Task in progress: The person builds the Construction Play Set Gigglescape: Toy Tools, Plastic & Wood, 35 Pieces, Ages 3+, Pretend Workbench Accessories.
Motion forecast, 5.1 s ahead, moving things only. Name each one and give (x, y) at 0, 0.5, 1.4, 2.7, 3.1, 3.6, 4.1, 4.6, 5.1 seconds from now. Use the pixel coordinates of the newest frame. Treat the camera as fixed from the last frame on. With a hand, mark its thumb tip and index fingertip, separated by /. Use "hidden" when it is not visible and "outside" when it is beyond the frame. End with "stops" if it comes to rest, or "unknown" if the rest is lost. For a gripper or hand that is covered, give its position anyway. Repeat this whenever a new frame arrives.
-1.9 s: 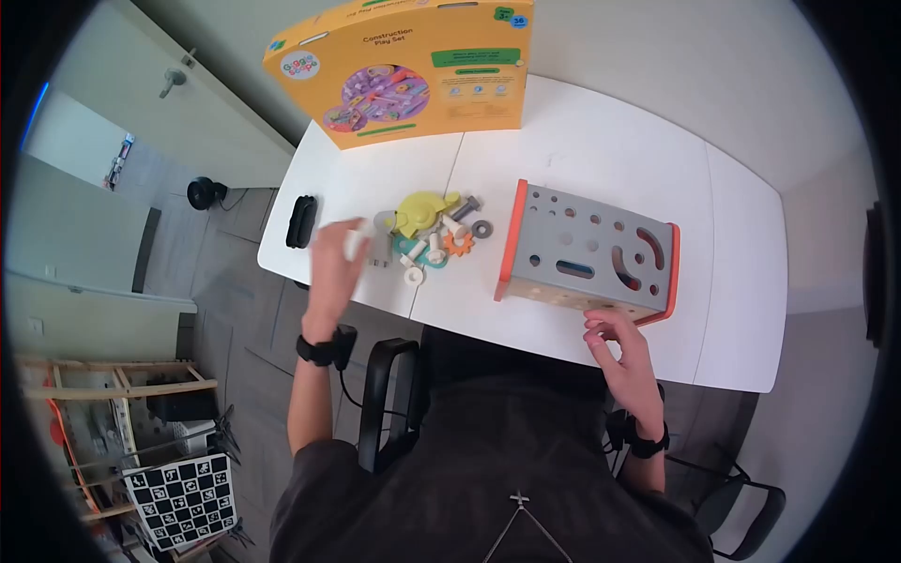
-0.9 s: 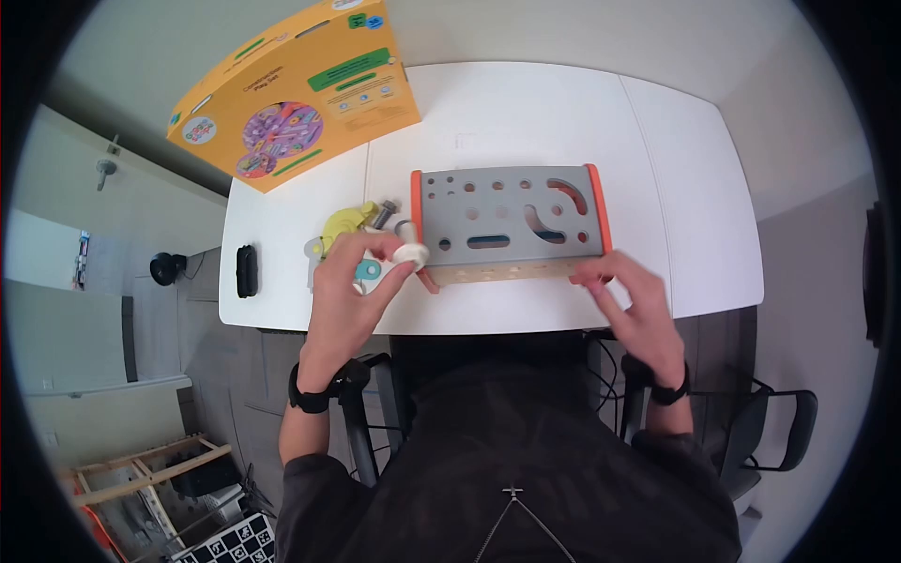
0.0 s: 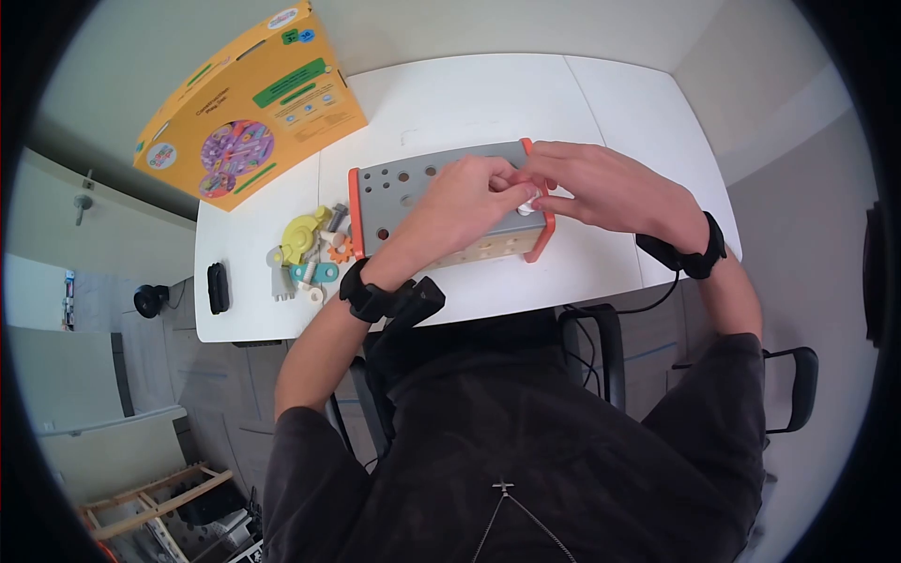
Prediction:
left hand: (527, 192)/(515, 195) (520, 217)/(511, 200) (526, 219)/(510, 208) (533, 213)/(524, 195) (530, 216)/(518, 198) (534, 224)/(513, 205) (517, 224)/(504, 189) (509, 225)/(490, 190) (503, 221)/(478, 175)
right hand: (538, 203)/(537, 190) (533, 208)/(546, 193) (529, 214)/(528, 191) (538, 211)/(543, 196) (522, 210)/(528, 194) stops

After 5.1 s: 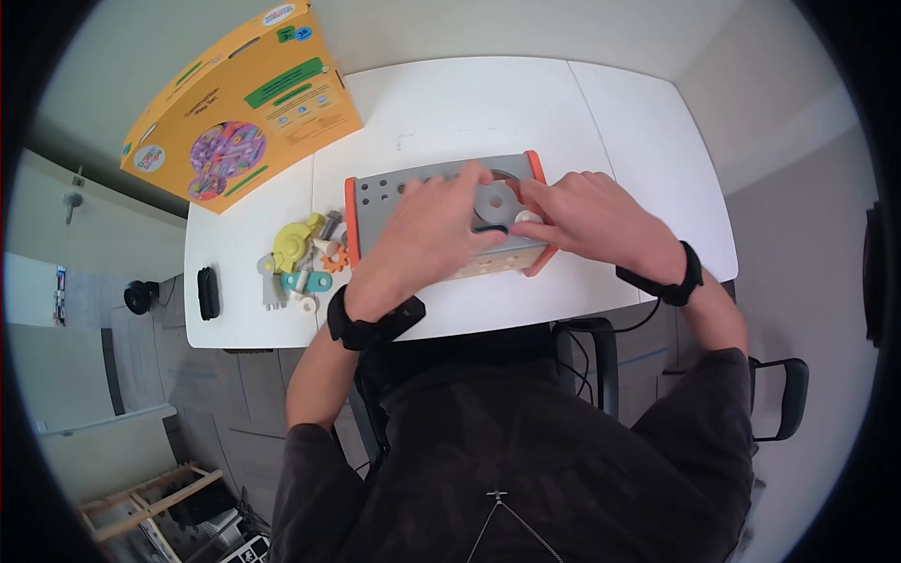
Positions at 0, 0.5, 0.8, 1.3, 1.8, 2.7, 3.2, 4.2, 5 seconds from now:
gray toy bolt: (331, 224) (331, 224) (331, 224) (331, 224) (331, 224) (331, 224) (373, 241) (487, 288) (489, 263)
left hand: (506, 240)/(481, 190) (500, 233)/(483, 184) (512, 229)/(496, 179) (502, 215)/(491, 174) (500, 243)/(490, 190) (326, 248)/(322, 238) (345, 216)/(329, 215) (488, 315)/(487, 301) (471, 316)/(473, 297)
right hand: (526, 225)/(543, 214) (518, 224)/(527, 213) (527, 223)/(535, 213) (536, 236)/(552, 225) (520, 227)/(541, 208) (536, 238)/(551, 236) (515, 281)/(524, 281) (497, 306)/(492, 281) (499, 269)/(501, 229)

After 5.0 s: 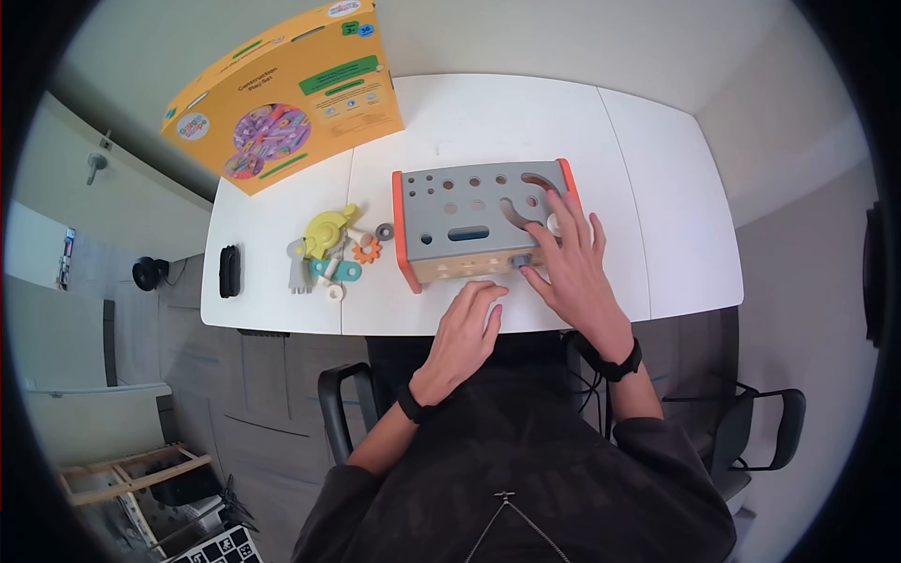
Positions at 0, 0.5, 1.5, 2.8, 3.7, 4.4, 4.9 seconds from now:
wooden toy toolbox with gray panel and orange ends: (487, 220) (487, 223) (499, 295) (501, 291) (504, 293) (496, 294) (494, 292)
white wide-headed toy screw: (555, 224) (547, 265) (530, 341) (527, 341) (526, 341) (531, 340) (534, 339)
gray toy bolt: (521, 260) (520, 268) (533, 311) stops
gray toy nut: (384, 231) (384, 231) (384, 231) (384, 231) (446, 281) (492, 299) (522, 311)
left hand: (498, 310)/(503, 292) (486, 318)/(495, 309) (460, 312)/(458, 276) (396, 233)/(395, 221) (448, 297)/(442, 275) (491, 321)/(491, 300) (518, 325)/(503, 306)
right hand: (528, 268)/(534, 230) (520, 281)/(539, 242) (555, 306)/(549, 300) (541, 317)/(543, 308) stops

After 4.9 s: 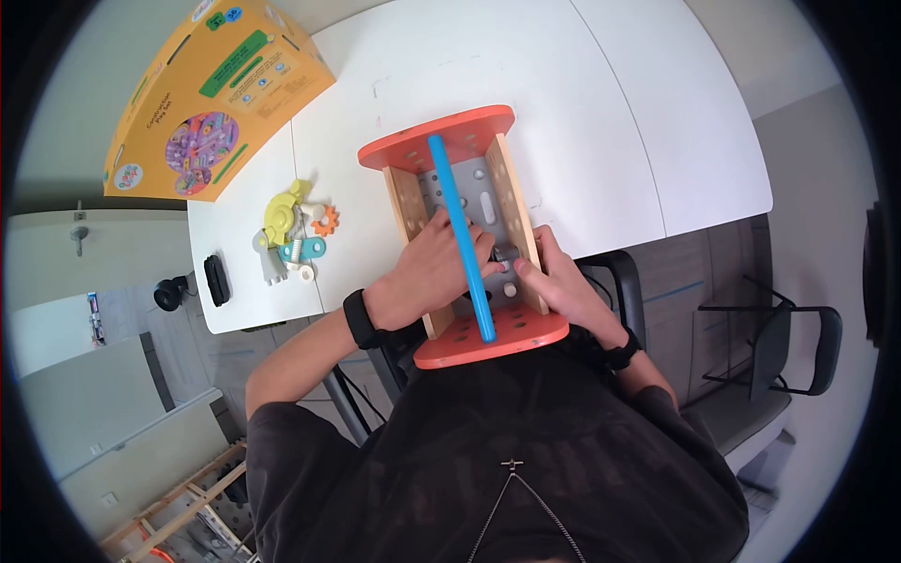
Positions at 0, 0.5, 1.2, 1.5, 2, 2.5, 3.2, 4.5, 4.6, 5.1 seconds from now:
left hand: (495, 271)/(474, 252) (497, 273)/(477, 255) (489, 268)/(472, 258) (494, 270)/(479, 251) (488, 259)/(478, 255) (489, 255)/(478, 251) (497, 262)/(484, 250) (500, 252)/(487, 245) (504, 260)/(486, 248) (499, 262)/(482, 247)

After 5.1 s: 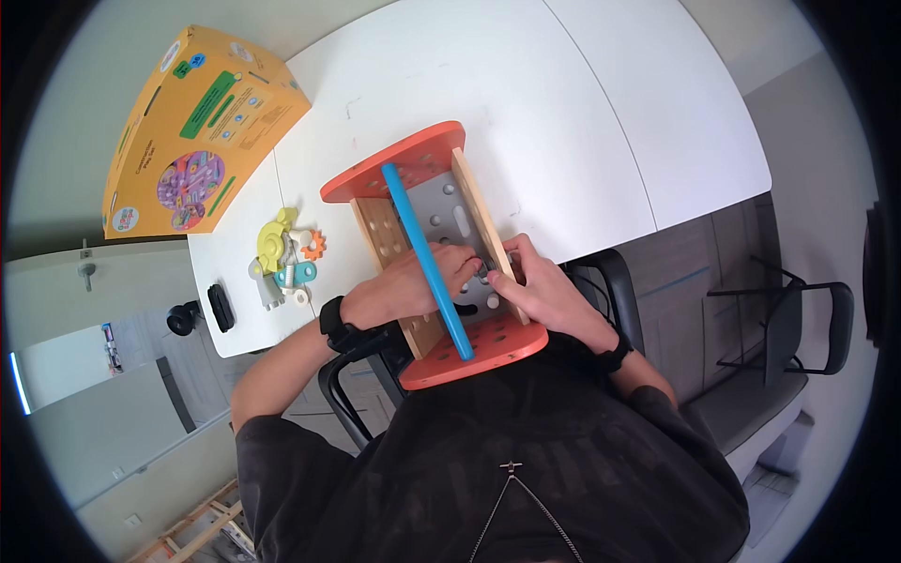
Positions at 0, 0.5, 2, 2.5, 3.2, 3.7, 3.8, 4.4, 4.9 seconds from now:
wooden toy toolbox with gray panel and orange ends: (431, 256) (432, 256) (433, 255) (433, 255) (432, 256) (433, 256) (434, 256) (443, 247) (414, 222)
white wide-headed toy screw: (493, 300) (492, 301) (492, 301) (492, 300) (493, 301) (492, 300) (492, 302) (490, 310) (472, 292)
gray toy bolt: hidden hidden hidden hidden hidden hidden hidden (478, 271) (453, 245)
gray toy nut: (481, 269) (482, 267) (483, 265) (483, 265) (485, 263) (486, 261) (488, 262) (491, 260) (475, 230)
left hand: (478, 274)/(463, 259) (481, 270)/(466, 262) (484, 270)/(479, 255) (484, 269)/(474, 252) (490, 270)/(488, 266) (490, 272)/(480, 273) (486, 275)/(483, 264) (442, 299)/(454, 285) (423, 297)/(432, 253)
right hand: (491, 276)/(503, 257) (489, 273)/(501, 256) (489, 276)/(500, 256) (490, 276)/(500, 256) (490, 274)/(501, 257) (490, 274)/(503, 257) (488, 275)/(502, 259) (493, 270)/(504, 248) (486, 250)/(490, 178)

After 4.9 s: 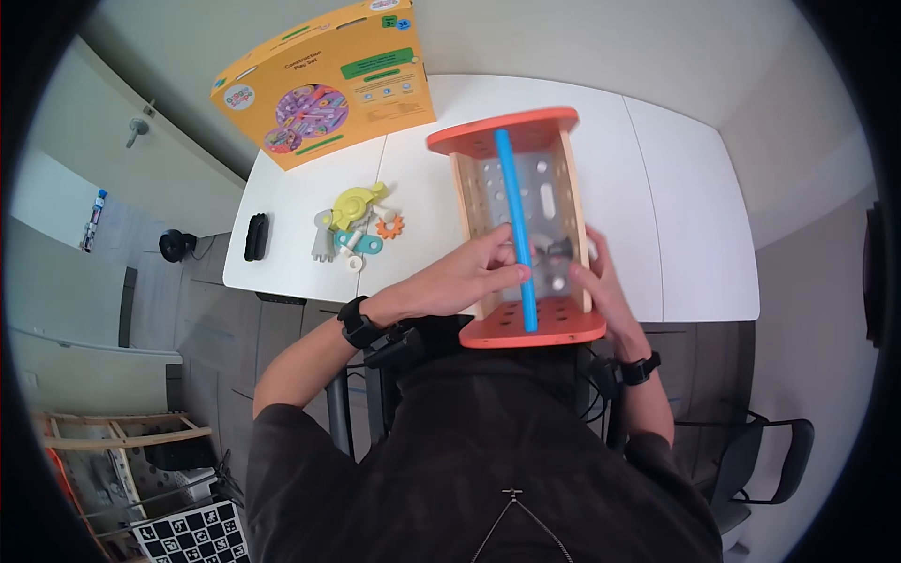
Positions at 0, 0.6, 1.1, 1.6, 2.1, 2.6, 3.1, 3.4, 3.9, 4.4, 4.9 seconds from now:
wooden toy toolbox with gray panel and orange ends: (521, 228) (509, 185) stops
white wide-headed toy screw: (558, 283) (584, 171) (570, 184) stops
gray toy bolt: (552, 249) (548, 209) (534, 220) stops
orange toy gear: (390, 225) (390, 225) (396, 229) (403, 233) (410, 238) (457, 278) (474, 269) (476, 268) (480, 255) (483, 238) (485, 230)
cream round-headed toy bolt: (383, 213) (383, 213) hidden hidden hidden (432, 261) (453, 273) (468, 272) (480, 252) (482, 240) (484, 231)
left hand: (528, 270)/(535, 249) (391, 266)/(396, 249) (396, 226)/(395, 203) (402, 231)/(404, 219) (409, 239)/(410, 216) (458, 293)/(458, 264) (461, 284)/(461, 256) (475, 288)/(470, 252) (471, 267)/(470, 214) (479, 242)/(481, 187) (484, 238)/(473, 192)
right hand: (566, 266)/(573, 227) (560, 224)/(531, 206) (544, 228)/(516, 216) (535, 243)/(519, 214) (495, 290)/(489, 274) (468, 258)/(435, 261) (495, 252)/(457, 255) (495, 252)/(461, 251) (483, 262)/(466, 243) (486, 244)/(474, 224) (491, 238)/(489, 221)

